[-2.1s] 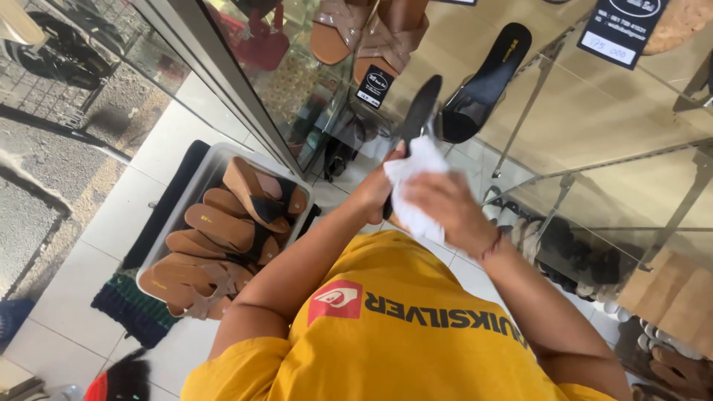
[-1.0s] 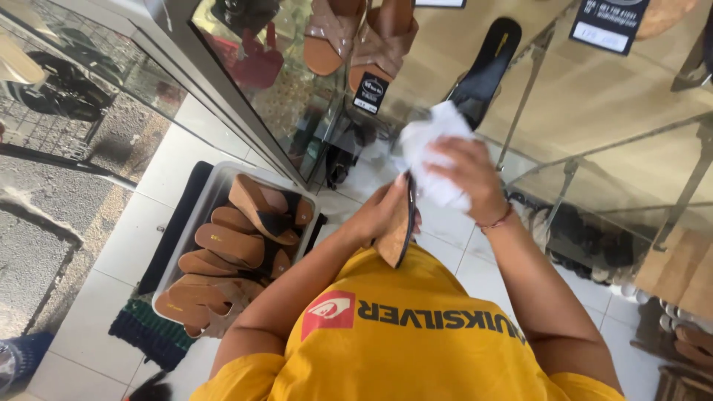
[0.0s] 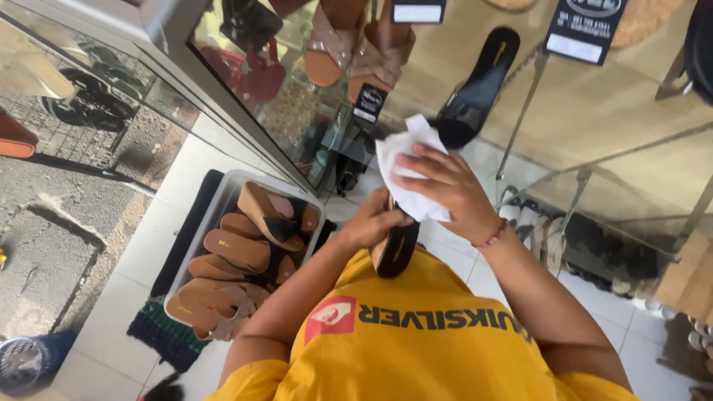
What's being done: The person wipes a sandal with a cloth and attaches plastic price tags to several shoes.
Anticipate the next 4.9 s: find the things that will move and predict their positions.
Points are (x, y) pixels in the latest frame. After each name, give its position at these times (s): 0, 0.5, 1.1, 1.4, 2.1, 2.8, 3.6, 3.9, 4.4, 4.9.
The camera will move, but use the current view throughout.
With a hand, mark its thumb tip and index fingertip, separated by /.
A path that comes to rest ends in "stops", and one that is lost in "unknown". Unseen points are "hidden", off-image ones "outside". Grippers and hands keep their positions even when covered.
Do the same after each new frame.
black wedge sandal with clear strap and toe sticker: (403, 206) (397, 181) (391, 165) (354, 139) (393, 169) (356, 135) (368, 146) (350, 143) (382, 177) (406, 194)
white cloth: (410, 167) (415, 163) (423, 142) (420, 249) (398, 186) (389, 223) (411, 215) (449, 191) (408, 177) (451, 125)
left hand: (408, 214)/(414, 195) (389, 175)/(398, 176) (385, 153)/(395, 151) (341, 134)/(360, 127) (365, 151)/(395, 158) (322, 129)/(360, 124) (368, 157)/(371, 138) (334, 129)/(371, 129) (383, 163)/(405, 164) (405, 188)/(407, 188)
right hand: (416, 200)/(400, 179) (406, 186)/(403, 169) (417, 161)/(418, 138) (417, 261)/(406, 234) (399, 205)/(388, 174) (384, 250)/(372, 227) (415, 196)/(392, 192) (451, 202)/(445, 179) (402, 202)/(404, 184) (443, 142)/(444, 113)

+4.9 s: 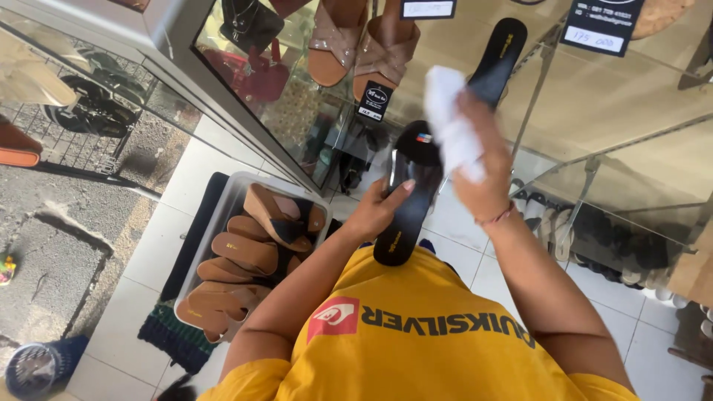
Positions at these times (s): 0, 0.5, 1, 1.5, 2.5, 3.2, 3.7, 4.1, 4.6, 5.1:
black wedge sandal with clear strap and toe sticker: (409, 193) (406, 189) (412, 192) (410, 176) (380, 151) (402, 189) (408, 192) (408, 194) (370, 167) (391, 182)
white cloth: (452, 123) (483, 138) (452, 121) (412, 169) (443, 227) (431, 150) (428, 150) (451, 136) (402, 191) (403, 142)
left hand: (408, 187)/(409, 186) (408, 183)/(406, 184) (415, 190)/(415, 178) (385, 156)/(407, 156) (347, 132)/(390, 143) (383, 165)/(408, 180) (394, 168)/(400, 169) (405, 191)/(400, 170) (379, 178)/(377, 156) (393, 188)/(398, 160)
right hand: (444, 139)/(445, 111) (487, 155)/(474, 134) (457, 136)/(447, 117) (411, 188)/(408, 161) (433, 234)/(426, 214) (428, 162)/(424, 142) (426, 178)/(422, 154) (444, 152)/(438, 125) (403, 212)/(395, 195) (398, 163)/(398, 137)

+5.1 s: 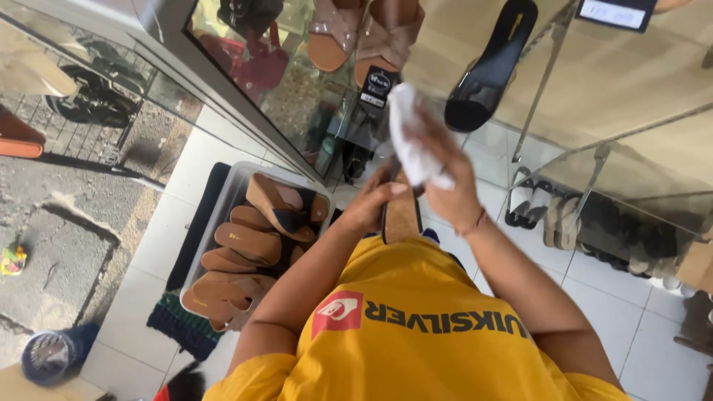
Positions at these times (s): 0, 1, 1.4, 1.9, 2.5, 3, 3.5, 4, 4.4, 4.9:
black wedge sandal with clear strap and toe sticker: (397, 178) (376, 121) (414, 148) (398, 169) (416, 175) (402, 153) (403, 145) (395, 140) (385, 141) (409, 156)
white cloth: (412, 139) (426, 202) (422, 210) (552, 109) (424, 177) (404, 217) (403, 214) (424, 232) (405, 176) (414, 204)
left hand: (399, 184)/(404, 155) (366, 126)/(391, 115) (408, 161)/(394, 129) (398, 175)/(386, 165) (392, 171)/(411, 167) (386, 162)/(400, 163) (381, 157)/(399, 160) (382, 142)/(397, 149) (379, 145)/(388, 146) (398, 154)/(409, 155)
right hand: (406, 161)/(407, 133) (423, 191)/(413, 177) (428, 187)/(407, 184) (555, 143)/(551, 115) (421, 200)/(417, 175) (403, 240)/(398, 217) (400, 238)/(393, 220) (424, 256)/(416, 235) (401, 214)/(390, 182) (426, 231)/(405, 219)

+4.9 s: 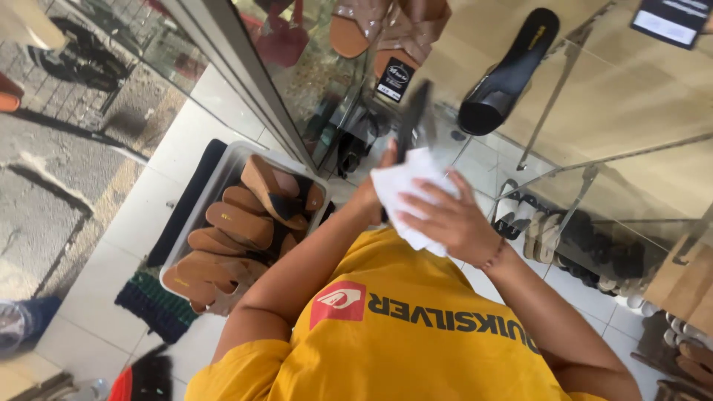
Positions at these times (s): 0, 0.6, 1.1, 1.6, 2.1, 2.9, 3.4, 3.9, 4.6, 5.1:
black wedge sandal with clear strap and toe sticker: (407, 150) (408, 180) (415, 185) (413, 191) (407, 174) (400, 168) (391, 143) (408, 189) (390, 181) (390, 162)
white cloth: (412, 198) (436, 156) (407, 170) (414, 161) (447, 145) (405, 166) (396, 186) (418, 160) (429, 161) (431, 153)
left hand: (396, 147)/(407, 149) (394, 169)/(418, 173) (404, 182)/(417, 184) (393, 167)/(419, 173) (377, 154)/(424, 169) (376, 150)/(406, 158) (364, 136)/(391, 145) (390, 155)/(417, 160) (372, 156)/(402, 174) (360, 143)/(402, 155)
right hand: (422, 226)/(403, 213) (441, 182)/(426, 158) (420, 196)/(395, 186) (420, 195)/(402, 178) (451, 175)/(455, 133) (403, 183)/(399, 151) (392, 213)/(386, 187) (430, 186)/(423, 164) (430, 194)/(419, 172) (422, 178)/(419, 154)

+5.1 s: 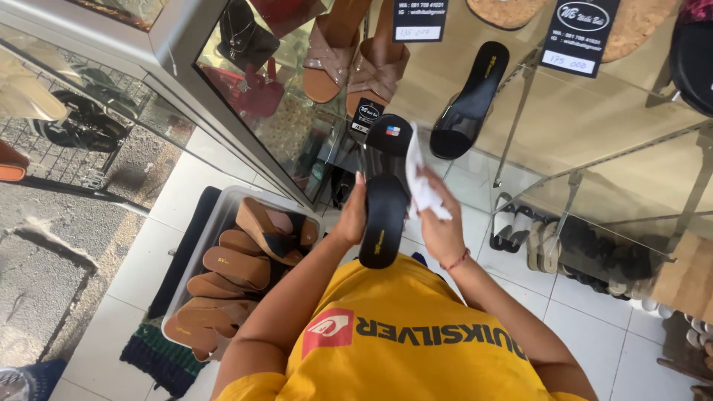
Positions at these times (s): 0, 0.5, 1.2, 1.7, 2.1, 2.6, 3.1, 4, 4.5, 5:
black wedge sandal with clear strap and toe sticker: (385, 189) (396, 187) (396, 172) (376, 165) (392, 191) (324, 168) (380, 203) (350, 183) (381, 202) (390, 201)
white cloth: (422, 178) (401, 207) (406, 186) (414, 226) (403, 240) (412, 218) (380, 202) (396, 261) (393, 227) (394, 189)
left hand: (355, 174)/(397, 183) (373, 173)/(402, 181) (371, 162)/(400, 164) (349, 166)/(370, 146) (384, 205)/(396, 184) (299, 168)/(329, 157) (355, 192)/(380, 195) (319, 169)/(355, 175) (357, 189)/(382, 199) (379, 195)/(392, 190)
right hand: (417, 202)/(412, 180) (392, 226)/(394, 194) (392, 201)/(392, 180) (420, 218)/(398, 214) (410, 211)/(389, 209) (416, 225)/(408, 210) (381, 219)/(377, 192) (399, 281)/(384, 260) (381, 251)/(376, 226) (394, 202)/(388, 172)

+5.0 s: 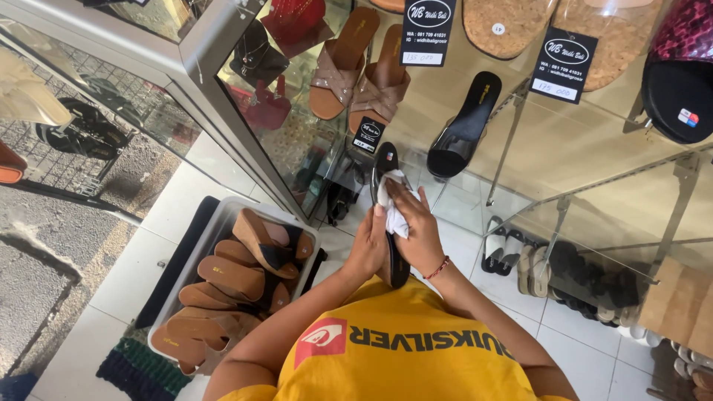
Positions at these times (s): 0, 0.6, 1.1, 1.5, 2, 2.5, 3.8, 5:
black wedge sandal with clear strap and toe sticker: (389, 215) (382, 207) (394, 205) (406, 223) (393, 221) (404, 212) (420, 113) (411, 113)
white cloth: (393, 204) (390, 219) (469, 189) (438, 168) (457, 171) (405, 196) (416, 151) (454, 155)
left hand: (378, 209)/(391, 205) (361, 197)/(387, 203) (372, 186)/(392, 208) (385, 206)/(389, 224) (369, 202)/(378, 206) (377, 198)/(392, 204) (375, 200)/(360, 169) (406, 163)/(379, 136)
right hand: (393, 216)/(388, 187) (382, 235)/(376, 212) (460, 209)/(462, 190) (441, 198)/(433, 179) (462, 190)/(449, 174) (403, 211)/(401, 194) (428, 153)/(412, 126) (459, 152)/(450, 136)

